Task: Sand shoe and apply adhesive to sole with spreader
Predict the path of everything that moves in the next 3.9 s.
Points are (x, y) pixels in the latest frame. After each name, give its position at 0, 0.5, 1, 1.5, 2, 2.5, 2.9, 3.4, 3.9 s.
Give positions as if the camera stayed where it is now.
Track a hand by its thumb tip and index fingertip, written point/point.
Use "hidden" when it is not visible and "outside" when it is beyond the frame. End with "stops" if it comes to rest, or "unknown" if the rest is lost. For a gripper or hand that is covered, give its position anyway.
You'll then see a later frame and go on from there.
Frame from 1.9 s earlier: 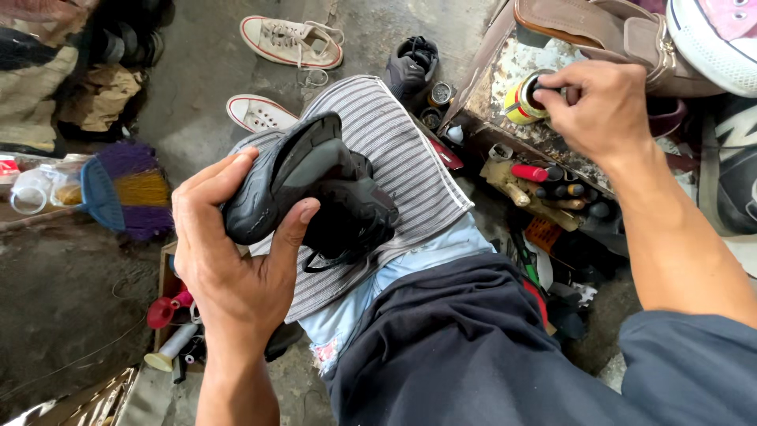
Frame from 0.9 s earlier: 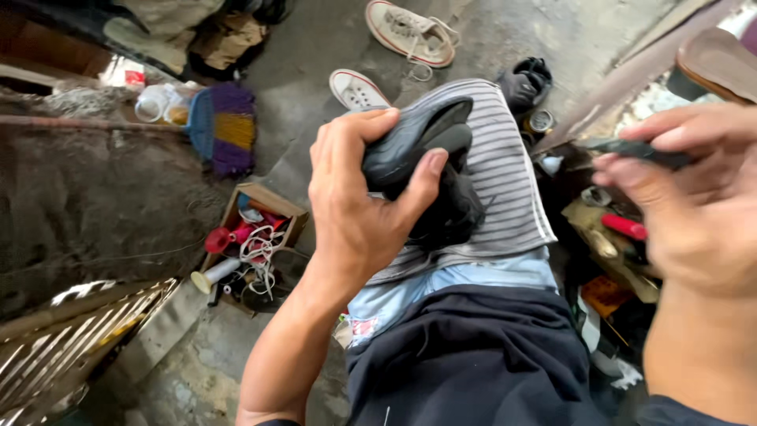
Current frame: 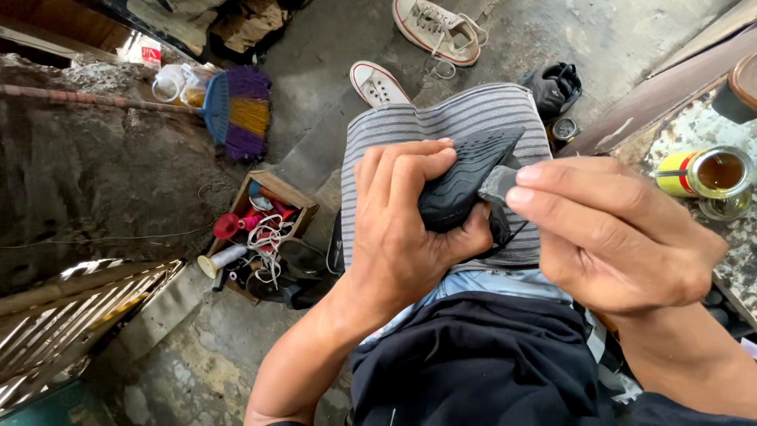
small flat black spreader: (499, 186) (511, 181) (533, 154) (514, 177) (527, 167) (528, 160) (527, 162) (509, 179) (509, 183)
left hand: (483, 198)/(447, 161) (487, 202)/(449, 168) (485, 206)/(447, 172) (487, 206)/(447, 175) (485, 206)/(445, 175) stops
right hand: (553, 183)/(516, 196) (558, 179)/(528, 189) (554, 156)/(552, 155) (552, 181)/(533, 185) (541, 173)/(546, 173) (548, 164)/(548, 166) (543, 170)/(544, 172) (540, 195)/(527, 190) (534, 206)/(523, 199)

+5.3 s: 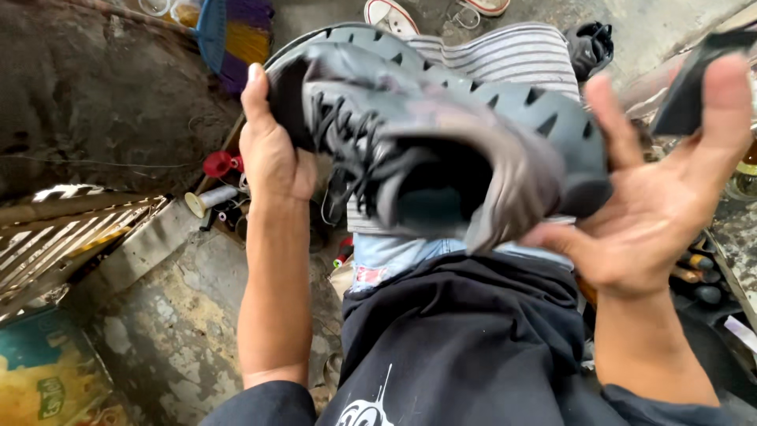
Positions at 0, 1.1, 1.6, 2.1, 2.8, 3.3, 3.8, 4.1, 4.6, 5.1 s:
black sneaker with treaded sole: (432, 142) (439, 106) (430, 116) (423, 86) (512, 94) (502, 93) (303, 116) (332, 134) hidden hidden
small flat black spreader: (690, 89) (676, 41) (662, 27) (652, 31) hidden hidden hidden (661, 150) (623, 146) hidden
left hand: (255, 70)/(284, 70) (312, 157)/(296, 159) (344, 170)/(319, 170) (312, 71)/(294, 94) (380, 95)/(351, 66) (459, 182)/(421, 115) (259, 122)/(273, 96) (314, 162)/(333, 156) (312, 202)/(324, 198) (304, 121)/(295, 114)
right hand: (533, 228)/(730, 77) (580, 111)/(690, 11) (583, 46)/outside (514, 117)/(671, 6) (608, 59)/outside (584, 52)/(595, 37) unknown

